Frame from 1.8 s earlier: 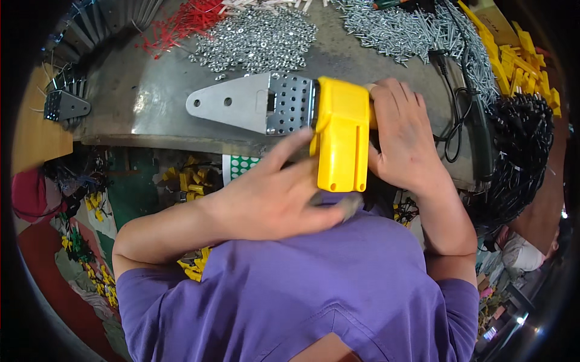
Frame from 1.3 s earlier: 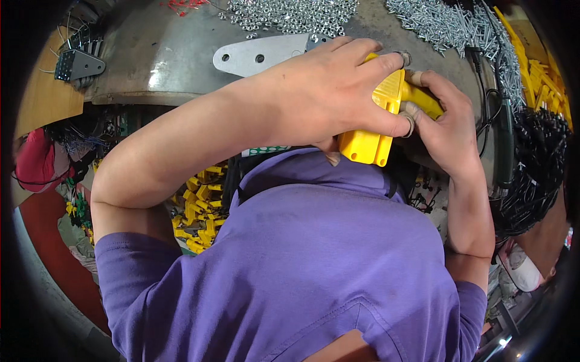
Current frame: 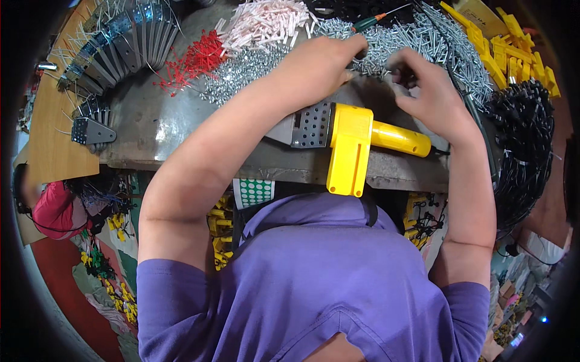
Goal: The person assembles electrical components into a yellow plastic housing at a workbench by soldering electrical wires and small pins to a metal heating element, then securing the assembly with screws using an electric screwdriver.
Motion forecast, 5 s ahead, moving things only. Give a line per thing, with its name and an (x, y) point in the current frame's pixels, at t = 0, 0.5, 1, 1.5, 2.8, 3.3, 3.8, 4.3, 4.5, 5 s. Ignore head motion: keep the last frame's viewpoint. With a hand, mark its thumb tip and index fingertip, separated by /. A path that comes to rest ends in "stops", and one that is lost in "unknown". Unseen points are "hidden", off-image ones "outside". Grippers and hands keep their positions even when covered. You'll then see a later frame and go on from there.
left hand: (353, 74)/(357, 53) (349, 62)/(355, 40) (340, 57)/(344, 39) (339, 55)/(345, 38) (327, 193)/(366, 164) (338, 195)/(374, 158) (348, 193)/(375, 157) (348, 193)/(376, 156) (348, 195)/(376, 156) (347, 69)/(355, 45)
right hand: (398, 94)/(393, 70) (365, 205)/(366, 180) (364, 202)/(355, 184) (365, 205)/(374, 181) (410, 86)/(403, 64) (388, 93)/(379, 75) (425, 125)/(413, 94) (419, 125)/(403, 92) (404, 99)/(393, 72) (431, 107)/(427, 76)

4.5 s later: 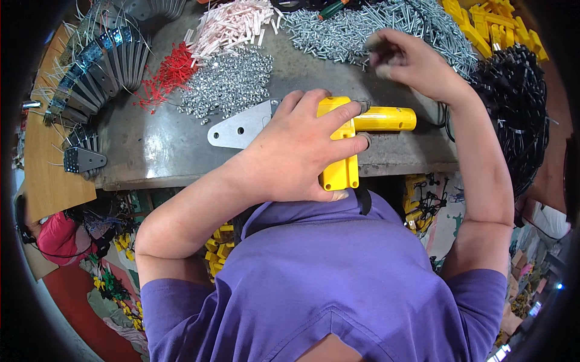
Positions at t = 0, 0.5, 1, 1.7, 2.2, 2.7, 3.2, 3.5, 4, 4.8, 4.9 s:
yellow plastic housing cover: (343, 129) (334, 135) (334, 135) (342, 140) (340, 140) (329, 140) stops
long silver screw: hidden hidden hidden hidden hidden (393, 85) (371, 168) (355, 211) (363, 137) hidden hidden
long silver screw: hidden hidden hidden hidden hidden hidden (374, 67) (380, 99) (381, 103) hidden hidden
short silver screw: hidden hidden (400, 122) (401, 140) (401, 140) hidden hidden hidden hidden hidden hidden
left hand: (336, 187)/(358, 143) (318, 59)/(321, 34) (328, 88)/(329, 58) (342, 135)/(355, 108) (342, 124)/(349, 102) (359, 78)/(363, 69) (374, 96)/(384, 70) (366, 105)/(388, 77) (372, 108)/(393, 90) (386, 108)/(372, 95) (377, 105)/(368, 81)
right hand: (381, 79)/(365, 55) (409, 83)/(399, 51) (405, 142)/(403, 125) (460, 57)/(451, 38) (456, 58)/(447, 33) (418, 91)/(406, 55) (431, 133)/(442, 92) (375, 211)/(367, 197) (383, 162)/(378, 143) (356, 156)/(340, 137) (390, 135)/(391, 110)

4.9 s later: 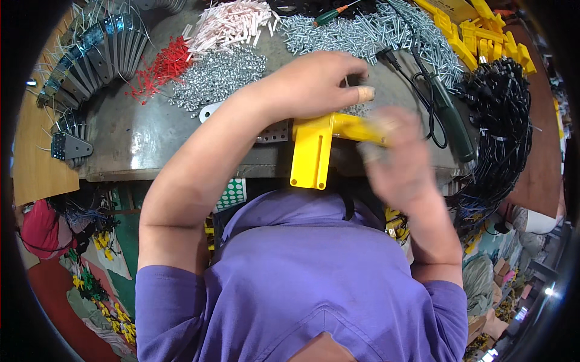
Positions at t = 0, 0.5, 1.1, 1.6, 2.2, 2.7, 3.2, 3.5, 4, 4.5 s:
pipe welding tool with yellow housing and metal heating plate: (295, 127) (308, 126) (306, 130) (304, 127) (306, 128) (319, 114) (322, 103) (326, 101) (328, 99) (335, 128)
yellow plastic housing cover: (316, 138) (332, 137) (337, 144) (336, 140) (342, 143) (356, 123) (356, 108) (361, 106) (363, 104) (370, 138)
dark green electric screwdriver: (451, 119) (503, 131) (471, 115) (467, 92) (463, 90) (486, 104) (443, 161) (453, 168) (406, 179) (451, 81)
left hand: (366, 109)/(358, 87) (317, 193)/(345, 154) (330, 191)/(346, 154) (334, 189)/(345, 154) (337, 196)/(347, 156) (349, 174)/(357, 136) (344, 161)/(365, 121) (344, 160)/(367, 120) (355, 161)/(370, 118) (350, 190)/(374, 155)
right hand: (377, 139)/(379, 115) (506, 125)/(497, 100) (464, 126)/(470, 80) (480, 106)/(460, 64) (472, 112)/(460, 66) (477, 111)/(456, 74) (437, 199)/(436, 122) (439, 213)/(438, 148) (394, 188)/(383, 139) (499, 94)/(450, 39)

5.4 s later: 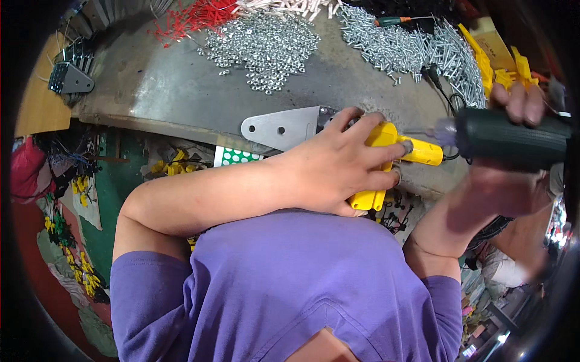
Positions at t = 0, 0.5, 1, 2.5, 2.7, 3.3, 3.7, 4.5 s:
yellow plastic housing cover: (382, 161) (376, 152) (372, 153) (374, 151) (379, 151) (375, 151) (375, 151) (370, 152)
dark green electric screwdriver: (509, 138) (469, 164) (462, 172) (463, 151) (464, 148) stops
left hand: (361, 205)/(389, 176) (353, 186)/(374, 111) (340, 164)/(354, 109) (346, 164)/(355, 108) (353, 160)/(362, 106) (218, 88)/(219, 66) (297, 108)/(303, 85) (329, 123)/(343, 100)
right hand: (552, 177)/(540, 94) (502, 178)/(491, 157) (495, 189)/(489, 163) (495, 160)/(484, 144) (494, 154)/(485, 140) (490, 149)/(479, 134) (489, 148)/(479, 136) (492, 158)/(481, 137)

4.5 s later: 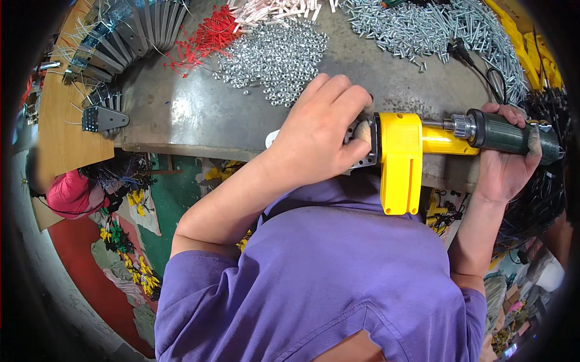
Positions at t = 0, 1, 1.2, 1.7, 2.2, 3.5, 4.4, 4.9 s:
pipe welding tool with yellow housing and metal heating plate: (379, 138) (379, 136) (379, 136) (373, 136) (370, 136) (373, 136) (258, 76) (252, 75)
yellow plastic housing cover: (403, 152) (403, 148) (403, 148) (397, 150) (396, 150) (401, 149) (248, 49) (231, 53)
dark green electric screwdriver: (503, 134) (530, 156) (512, 163) (503, 166) (501, 166) (520, 126) hidden hidden
left hand: (355, 126)/(363, 101) (244, 103)/(242, 85) (240, 103)/(238, 85) (353, 153)/(364, 129) (348, 154)/(354, 142) (340, 161)/(339, 123) (231, 119)/(211, 95) (219, 120)/(203, 97)
right hand: (536, 148)/(524, 121) (555, 170)/(550, 137) (542, 173)/(535, 149) (532, 168)/(521, 145) (533, 175)/(520, 150) (520, 143)/(529, 137) outside outside

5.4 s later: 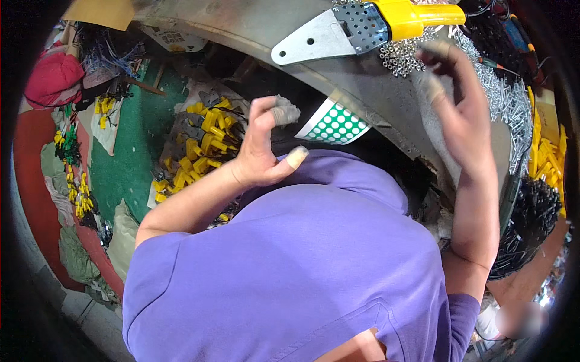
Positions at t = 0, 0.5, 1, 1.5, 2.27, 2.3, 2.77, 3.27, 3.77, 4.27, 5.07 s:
pipe welding tool with yellow housing and metal heating plate: (385, 22) (385, 22) (385, 22) (385, 22) (385, 22) (385, 22) (373, 33) (369, 36) (378, 32) (218, 133) (159, 195)
yellow plastic housing cover: (408, 14) (408, 14) (408, 14) (408, 14) (408, 14) (408, 14) (394, 9) (390, 8) (396, 8) (210, 124) (153, 193)
sheet of green dot stickers: (333, 124) (323, 130) (325, 126) (328, 124) (334, 130) stops
left hand: (305, 150)/(291, 105) (308, 162)/(286, 114) (304, 158)/(286, 117) (304, 157)/(287, 125) (279, 133)/(256, 87) (285, 123)/(267, 77) (357, 70)/(353, 26) (354, 71)/(353, 29) (364, 69)/(361, 29) outside (183, 204)/(180, 196)
right hand: (421, 76)/(419, 46) (332, 163)/(322, 136) (330, 162)/(318, 135) (329, 160)/(320, 134) (374, 130)/(390, 89) (388, 109)/(407, 65) (411, 9)/outside (406, 9)/outside unknown

